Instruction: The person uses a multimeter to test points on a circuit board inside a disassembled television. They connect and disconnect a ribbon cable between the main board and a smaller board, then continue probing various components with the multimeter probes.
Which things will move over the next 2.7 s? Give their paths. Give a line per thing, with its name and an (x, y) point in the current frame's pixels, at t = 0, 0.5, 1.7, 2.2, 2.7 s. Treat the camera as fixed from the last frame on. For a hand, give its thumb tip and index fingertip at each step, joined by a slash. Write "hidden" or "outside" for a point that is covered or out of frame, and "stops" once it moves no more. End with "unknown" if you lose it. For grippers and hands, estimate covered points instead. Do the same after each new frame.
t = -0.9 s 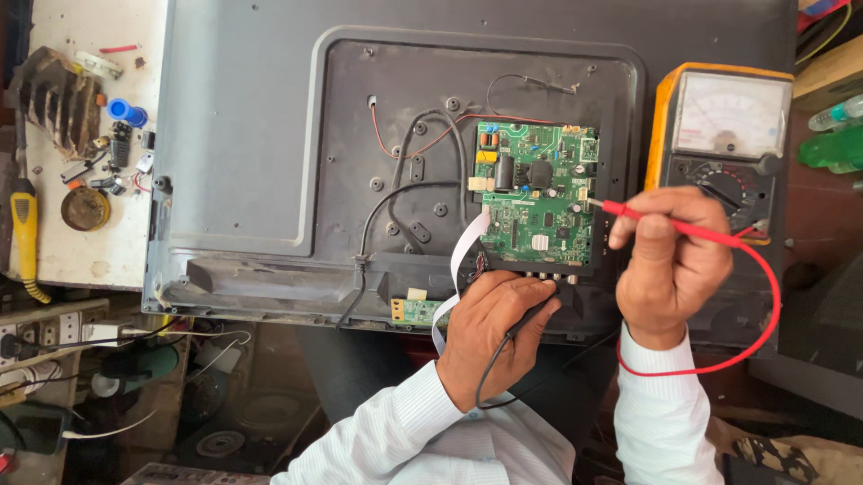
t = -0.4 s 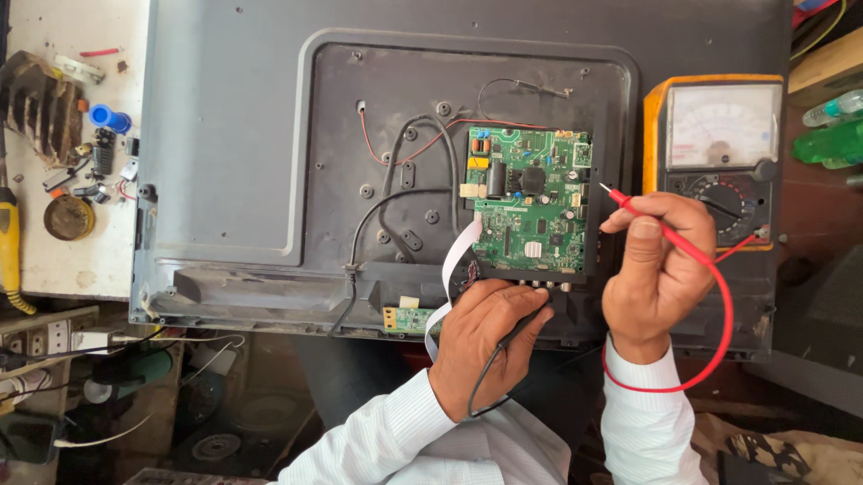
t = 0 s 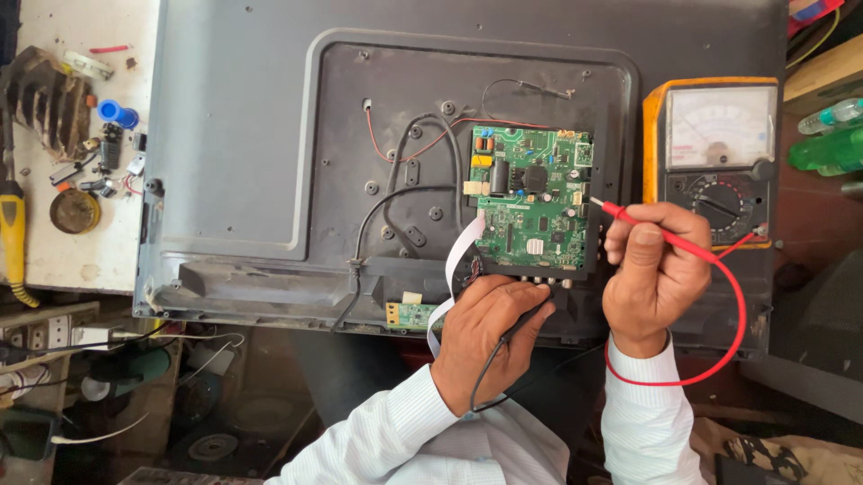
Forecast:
red multimeter probe: (653, 230) (632, 236) (629, 231) (590, 214) (552, 219)
right hand: (644, 224)/(638, 216) (627, 226)/(618, 227) (620, 223)/(613, 224) (566, 208)/(570, 205) (531, 214)/(533, 208)

